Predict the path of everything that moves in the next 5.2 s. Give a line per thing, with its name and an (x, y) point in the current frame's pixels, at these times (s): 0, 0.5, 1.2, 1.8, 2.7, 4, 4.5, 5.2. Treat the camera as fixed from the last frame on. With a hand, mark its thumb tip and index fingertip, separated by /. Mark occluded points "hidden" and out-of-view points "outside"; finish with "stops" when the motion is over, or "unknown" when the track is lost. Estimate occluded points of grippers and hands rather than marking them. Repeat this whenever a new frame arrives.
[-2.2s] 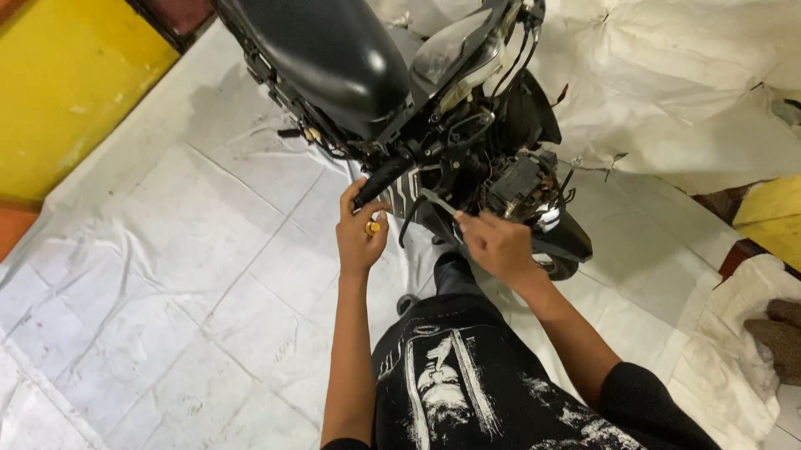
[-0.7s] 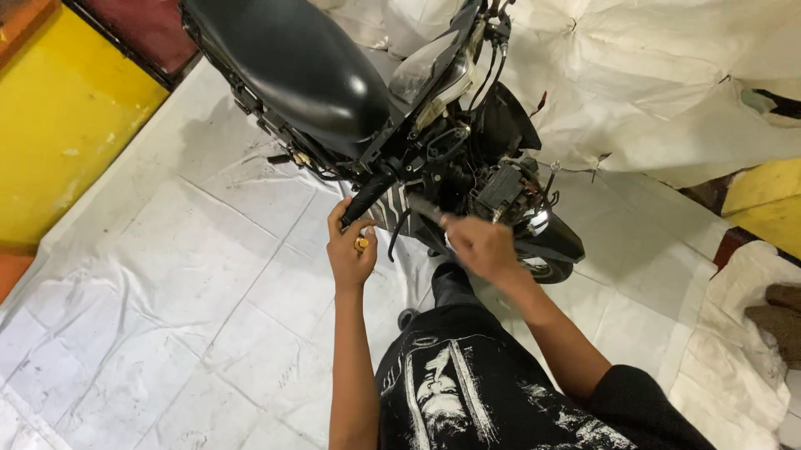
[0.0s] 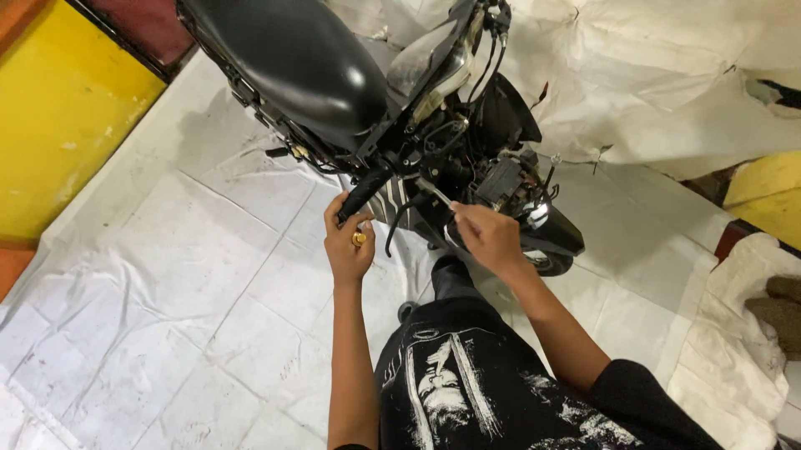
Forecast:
small metal cleaning brush: (442, 198) (432, 223) (427, 221) (421, 256) (410, 253) (430, 213) (427, 227) (432, 212)
right hand: (455, 223)/(457, 225) (444, 233)/(451, 246) (437, 236)/(449, 251) (431, 257)/(434, 263) (431, 259)/(428, 259) (440, 226)/(446, 236) (438, 230)/(445, 240) (441, 226)/(454, 239)

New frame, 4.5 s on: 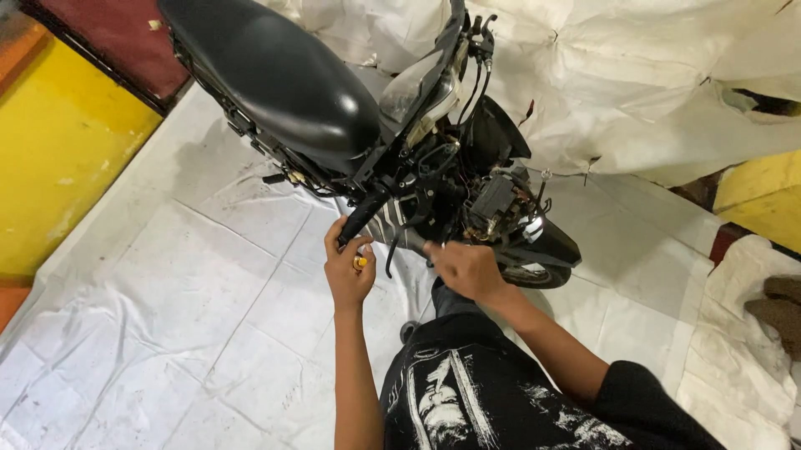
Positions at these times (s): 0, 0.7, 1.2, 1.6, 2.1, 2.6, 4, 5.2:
small metal cleaning brush: (423, 245) (427, 231) (414, 258) (416, 250) (411, 262) (422, 241) (435, 226) (435, 212)
right hand: (434, 248)/(441, 257) (437, 244)/(450, 256) (427, 260)/(442, 273) (427, 260)/(441, 270) (433, 268)/(447, 279) (434, 261)/(446, 274) (445, 248)/(449, 249) (449, 230)/(447, 234)

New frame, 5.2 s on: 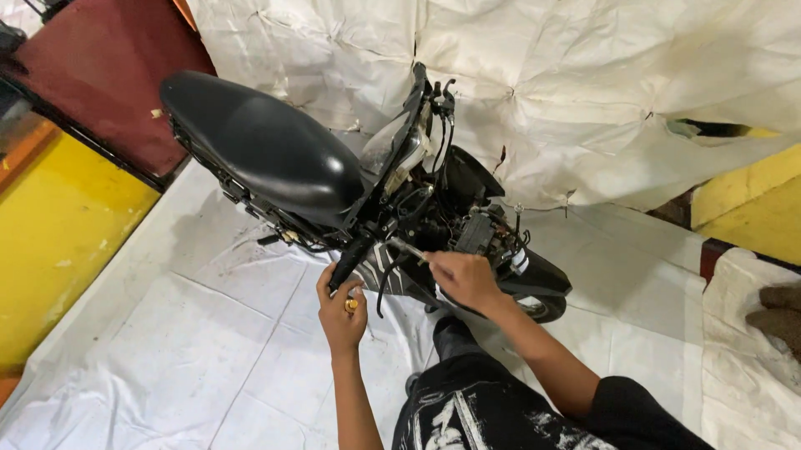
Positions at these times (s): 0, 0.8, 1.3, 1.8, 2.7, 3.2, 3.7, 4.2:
clear spray bottle with gold top: (350, 305) (350, 307) (349, 310) (347, 309) (345, 313) (342, 317) (333, 332) (337, 328)
left hand: (356, 290)/(362, 285) (355, 292)/(360, 289) (355, 294)/(360, 290) (353, 295)/(359, 292) (351, 298)/(356, 295) (346, 301)/(352, 297) (339, 311)/(344, 306) (342, 307)/(344, 305)

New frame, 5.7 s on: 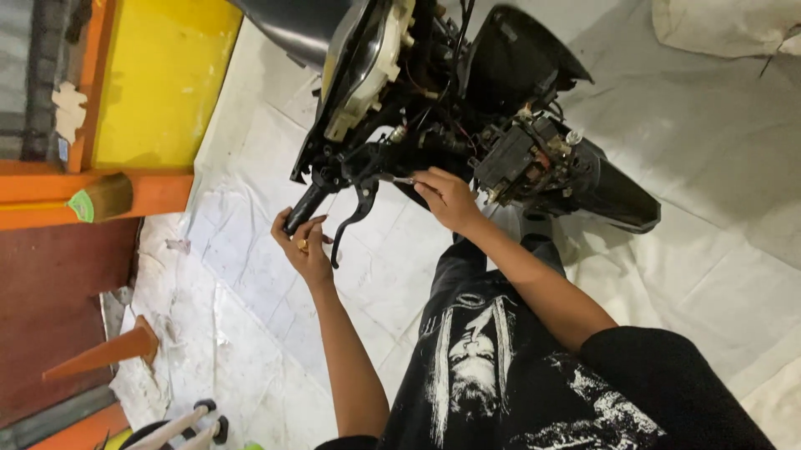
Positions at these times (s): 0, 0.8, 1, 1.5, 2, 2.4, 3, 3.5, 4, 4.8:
small metal cleaning brush: (404, 180) (407, 179) (400, 181) (396, 194) (399, 198) (393, 200) (396, 196) (399, 189) (405, 186) (395, 198)
right hand: (413, 182)/(406, 180) (415, 179)/(412, 186) (407, 183)/(407, 189) (405, 198)/(398, 196) (408, 202)/(404, 204) (398, 206)/(398, 211) (410, 190)/(409, 193) (415, 180)/(409, 178) (418, 178)/(418, 181) (412, 191)/(419, 194)

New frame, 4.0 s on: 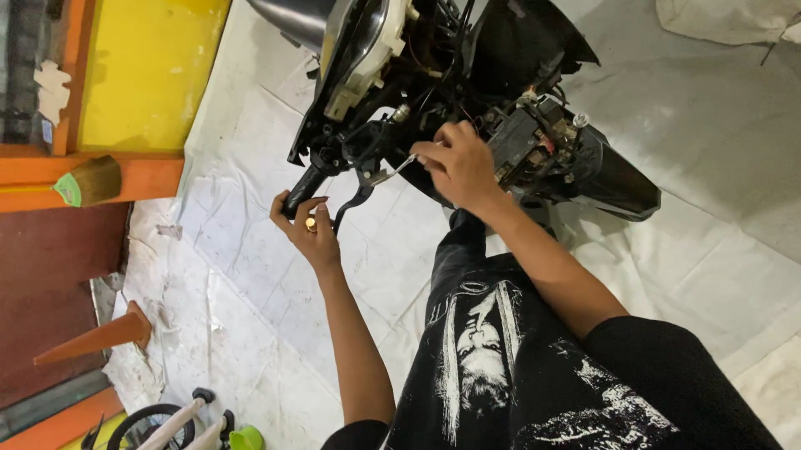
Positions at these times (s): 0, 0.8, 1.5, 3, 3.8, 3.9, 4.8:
small metal cleaning brush: (404, 165) (394, 178) (403, 162) (454, 168) (358, 183) (342, 189) (360, 196)
clear spray bottle with gold top: (312, 226) (312, 228) (308, 233) (350, 241) (415, 264) (408, 260) (302, 248)
left hand: (321, 203)/(324, 199) (322, 204)/(325, 201) (320, 208)/(321, 204) (326, 214)/(355, 233) (409, 236)/(419, 248) (417, 262)/(422, 266) (313, 261)/(315, 242)
right hand: (418, 157)/(417, 160) (411, 170)/(419, 173) (418, 164)/(413, 162) (459, 173)/(450, 165) (384, 191)/(365, 180) (368, 200)/(351, 192) (365, 185)/(380, 199)

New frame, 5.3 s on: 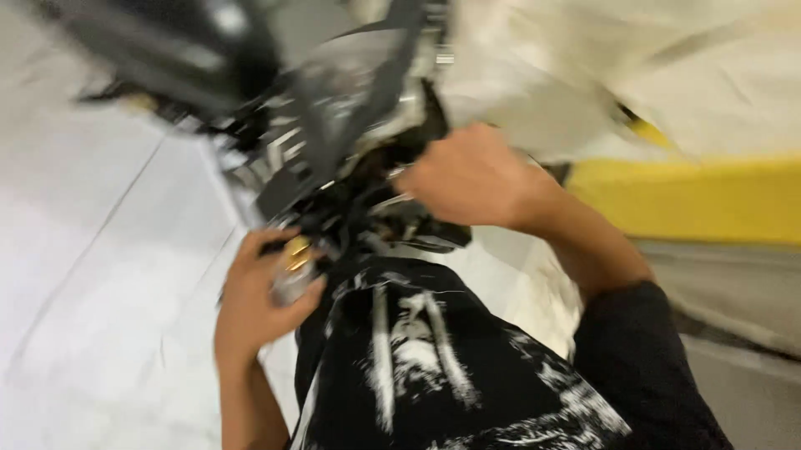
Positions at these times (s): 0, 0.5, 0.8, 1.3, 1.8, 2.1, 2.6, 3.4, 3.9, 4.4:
small metal cleaning brush: (396, 200) (387, 197) hidden hidden hidden (389, 198) (384, 206) (375, 222) (385, 219) (397, 216)
clear spray bottle with gold top: (293, 274) (283, 279) (257, 277) (265, 292) (265, 287) (282, 290) (285, 287) (286, 287) (290, 287) (294, 289)
left hand: (322, 290)/(318, 265) (312, 294)/(320, 264) (290, 287)/(283, 252) (289, 303)/(298, 266) (296, 306)/(300, 267) (319, 301)/(316, 265) (320, 302)/(319, 265) (318, 301)/(318, 266) (320, 297)/(318, 268) (324, 306)/(322, 269)
right hand: (437, 178)/(453, 194) (428, 191)/(431, 197) (397, 192)/(406, 203) (397, 201)/(401, 210) (394, 199)/(401, 201) (412, 175)/(400, 177) (385, 198)/(390, 201) (388, 212)/(400, 220) (403, 219)/(415, 228) (427, 212)/(417, 212)

